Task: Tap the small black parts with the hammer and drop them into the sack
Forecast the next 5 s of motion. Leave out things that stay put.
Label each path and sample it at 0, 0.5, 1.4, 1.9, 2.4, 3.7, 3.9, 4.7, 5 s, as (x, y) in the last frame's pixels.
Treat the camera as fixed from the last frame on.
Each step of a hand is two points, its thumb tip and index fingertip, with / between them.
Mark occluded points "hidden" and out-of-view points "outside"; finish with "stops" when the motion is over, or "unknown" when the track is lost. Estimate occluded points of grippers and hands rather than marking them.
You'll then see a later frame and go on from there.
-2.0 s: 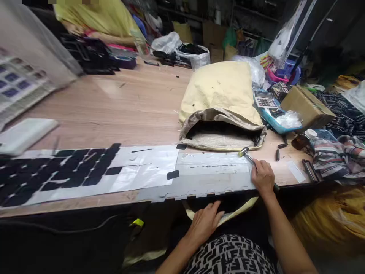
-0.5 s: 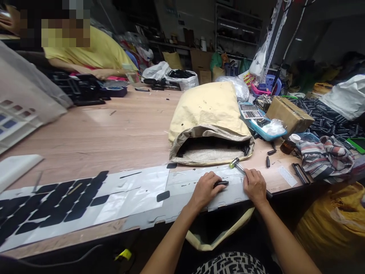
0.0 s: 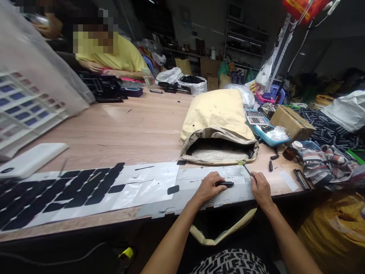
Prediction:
small hammer with yellow-green head: (249, 172) (234, 190) (251, 171) (251, 172) (251, 172) (250, 172) (250, 172) (241, 185) (235, 186)
small black plastic part: (226, 183) (221, 181) (225, 181) (229, 208) hidden hidden hidden hidden hidden
small black plastic part: hidden hidden hidden hidden hidden (195, 152) (216, 164) (228, 179) (225, 177)
left hand: (225, 186)/(226, 183) (223, 185)/(222, 185) (223, 183)/(224, 181) (224, 208)/(227, 206) (212, 224)/(215, 220) (196, 155)/(194, 152) (216, 167)/(216, 163) (226, 183)/(226, 178) (226, 182)/(225, 180)
right hand: (253, 177)/(249, 173) (240, 195)/(233, 188) (257, 177)/(253, 171) (256, 177)/(253, 171) (256, 178)/(253, 172) (256, 178)/(253, 171) (255, 178)/(253, 171) (245, 191)/(242, 182) (239, 192)/(233, 182)

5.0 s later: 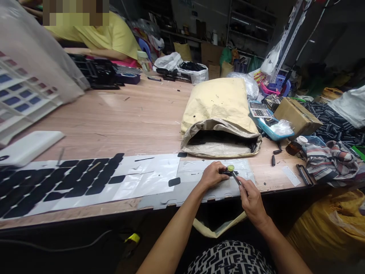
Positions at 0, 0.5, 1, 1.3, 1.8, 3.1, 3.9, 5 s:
small hammer with yellow-green head: (238, 180) (241, 180) (255, 166) (255, 165) (254, 165) (255, 166) (236, 183) (251, 167)
small black plastic part: (227, 171) (228, 172) (230, 170) (230, 168) (222, 220) hidden hidden hidden
left hand: (228, 176)/(227, 174) (228, 175)/(228, 172) (228, 172)/(227, 173) (227, 171)/(227, 173) (223, 218)/(226, 213) (227, 176)/(228, 172) (226, 175)/(228, 174) (229, 172)/(225, 178)
right hand: (241, 187)/(236, 177) (244, 186)/(239, 177) (259, 172)/(257, 166) (259, 171)/(257, 165) (258, 172)/(257, 166) (259, 172)/(259, 166) (242, 190)/(236, 180) (256, 174)/(253, 168)

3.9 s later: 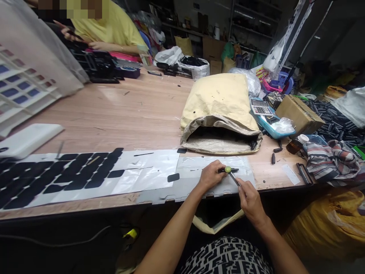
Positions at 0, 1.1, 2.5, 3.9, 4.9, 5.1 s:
small hammer with yellow-green head: (236, 180) (251, 165) (250, 165) (246, 177) (256, 168) (257, 163)
left hand: (226, 172)/(228, 171) (229, 169)/(225, 175) (221, 140)/(215, 137) (228, 173)/(228, 170) stops
right hand: (241, 188)/(235, 178) (256, 172)/(253, 166) (255, 173)/(253, 166) (252, 186)/(247, 178) (261, 176)/(259, 170) (263, 171)/(261, 166)

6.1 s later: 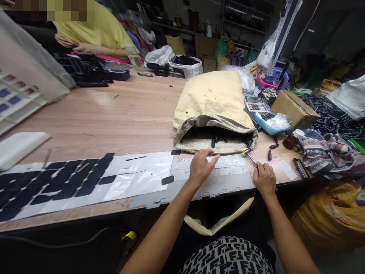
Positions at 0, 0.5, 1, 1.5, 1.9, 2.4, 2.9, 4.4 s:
small hammer with yellow-green head: (253, 161) (252, 161) (254, 163) (235, 178) (239, 178) (251, 161) (250, 161) (250, 165)
small black plastic part: (213, 142) (214, 150) (227, 170) (225, 169) (225, 170) (227, 169) (230, 193) hidden
small black plastic part: (217, 139) (217, 139) (217, 139) (217, 139) (217, 139) (217, 139) (217, 139) (226, 170)
left hand: (218, 156)/(214, 154) (215, 153)/(214, 152) (224, 172)/(224, 169) (223, 172)/(224, 171) (224, 172)/(224, 169) (224, 171)/(223, 171) (226, 191)/(228, 190) (222, 172)/(223, 169)
right hand: (258, 169)/(257, 163) (257, 169)/(257, 164) (258, 170)/(256, 162) (242, 187)/(236, 178) (246, 187)/(240, 178) (256, 168)/(254, 162) (255, 168)/(254, 162) (254, 173)/(251, 163)

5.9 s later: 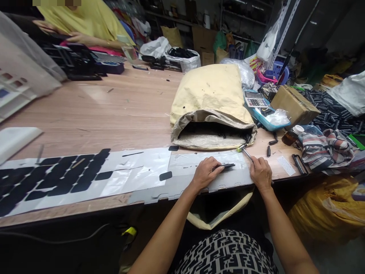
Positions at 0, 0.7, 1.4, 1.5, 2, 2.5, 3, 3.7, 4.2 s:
small hammer with yellow-green head: (248, 156) (248, 156) (248, 156) (248, 156) (249, 158) (235, 175) (238, 175) (247, 156) (247, 156)
small black plastic part: hidden hidden (223, 143) (224, 155) (225, 166) (222, 164) (224, 165) (225, 169) hidden
left hand: (223, 166)/(222, 168) (224, 154)/(221, 157) (223, 147)/(219, 148) (222, 159)/(218, 158) (225, 167)/(224, 165) (223, 168)/(223, 166) (224, 167)/(224, 165) (226, 173)/(225, 170) (222, 201)/(225, 199)
right hand: (254, 164)/(252, 157) (254, 164)/(252, 157) (253, 165)/(252, 158) (253, 164)/(252, 158) (254, 164)/(251, 156) (242, 183)/(236, 174) (244, 182)/(239, 174) (253, 164)/(251, 158) (253, 164)/(252, 158)

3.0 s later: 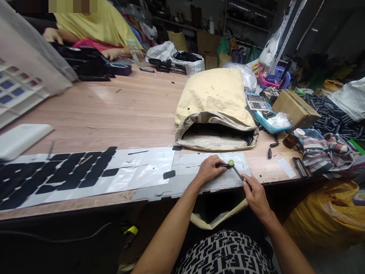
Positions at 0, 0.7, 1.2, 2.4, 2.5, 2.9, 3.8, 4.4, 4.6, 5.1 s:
small hammer with yellow-green head: (240, 175) (248, 158) (248, 158) (247, 158) (248, 158) (248, 160) (239, 173) (249, 156) stops
small black plastic part: hidden hidden (222, 143) (225, 146) (227, 158) (226, 164) (226, 163) (227, 164) (228, 170) hidden
left hand: (225, 168)/(225, 165) (228, 174)/(227, 170) (223, 200)/(226, 199) (223, 149)/(222, 145) (225, 160)/(225, 156) (225, 166)/(225, 163) (225, 165)/(226, 162) (223, 167)/(225, 163) (225, 171)/(227, 168) (218, 207)/(222, 205)
right hand: (246, 182)/(240, 175) (254, 165)/(252, 160) (254, 165)/(253, 159) (253, 165)/(252, 161) (253, 166)/(252, 161) (253, 166)/(251, 159) (243, 181)/(239, 171) (253, 162)/(251, 157) stops

